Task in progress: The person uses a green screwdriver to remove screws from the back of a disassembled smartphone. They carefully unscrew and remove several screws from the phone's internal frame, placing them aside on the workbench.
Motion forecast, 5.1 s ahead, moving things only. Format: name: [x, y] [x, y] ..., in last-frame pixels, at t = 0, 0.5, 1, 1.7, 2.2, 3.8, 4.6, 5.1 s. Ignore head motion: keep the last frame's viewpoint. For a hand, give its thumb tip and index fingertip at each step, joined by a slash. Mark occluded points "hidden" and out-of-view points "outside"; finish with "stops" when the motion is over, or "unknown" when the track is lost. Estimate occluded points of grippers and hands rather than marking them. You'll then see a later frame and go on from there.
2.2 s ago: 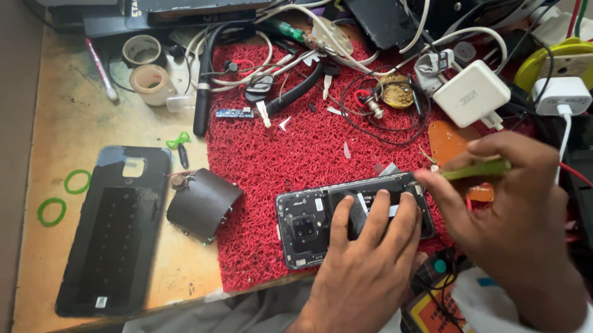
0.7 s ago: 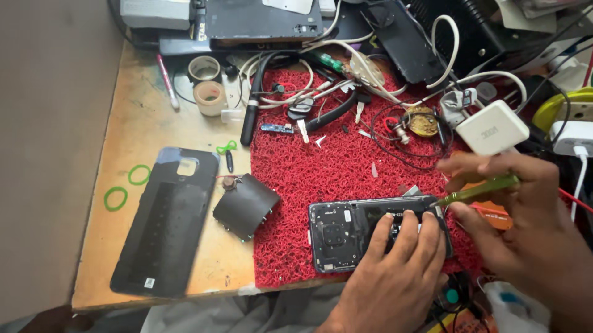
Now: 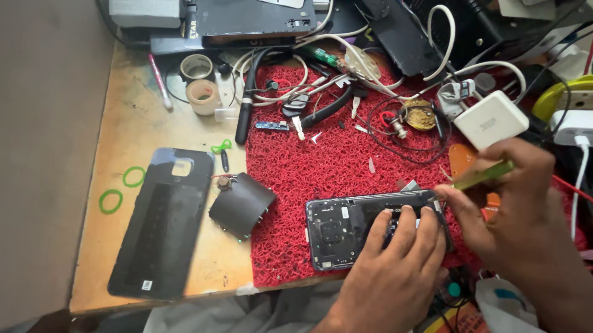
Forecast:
green screwdriver: [476, 179] [467, 183] [467, 187] [482, 259] [391, 299] [331, 324] [410, 319] [405, 321]
left hand: [445, 276]/[437, 223] [443, 275]/[433, 220] [442, 277]/[430, 221] [331, 280]/[317, 254] [281, 274]/[276, 255] [272, 291]/[261, 284] [304, 327]/[310, 320] [304, 301]/[311, 298]
right hand: [448, 195]/[493, 157] [436, 192]/[477, 160] [448, 204]/[482, 168] [432, 254]/[474, 208] [385, 303]/[402, 253] outside/[325, 287] [386, 321]/[379, 292] [333, 297]/[335, 278]

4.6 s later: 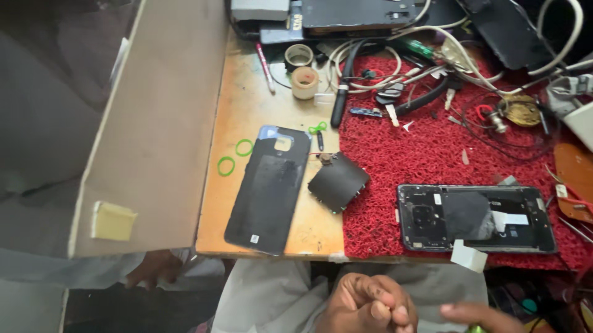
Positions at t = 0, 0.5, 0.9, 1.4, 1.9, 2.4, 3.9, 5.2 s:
green screwdriver: [475, 329] [469, 330] [465, 331] [459, 331] outside [571, 321] [576, 248] [567, 270]
left hand: [381, 308]/[388, 302] [379, 285]/[388, 282] [379, 285]/[393, 287] [431, 316]/[429, 328] [423, 317]/outside outside/[507, 312] [495, 299]/[530, 264] [509, 320]/[530, 264]
right hand: [447, 327]/[440, 297] [389, 294]/[392, 275] [384, 294]/[385, 278] outside outside [551, 323]/[546, 310] [544, 250]/[557, 234] [551, 272]/[553, 236]

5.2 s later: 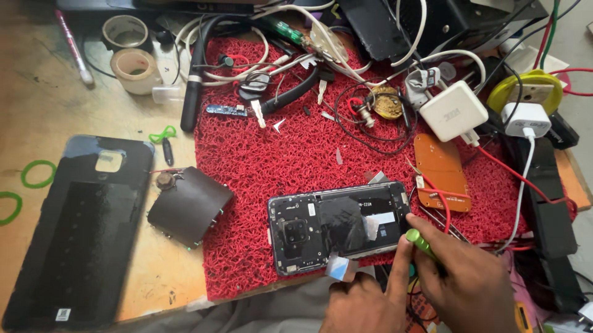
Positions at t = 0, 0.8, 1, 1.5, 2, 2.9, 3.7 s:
green screwdriver: [423, 246] [424, 238] [427, 236] [527, 240] [425, 211] [450, 220] [453, 219]
right hand: [413, 248]/[413, 218] [411, 239]/[418, 218] [415, 237]/[422, 217] [522, 216]/[492, 212] [406, 218]/[415, 204] [419, 223]/[412, 219] [421, 222]/[416, 220]

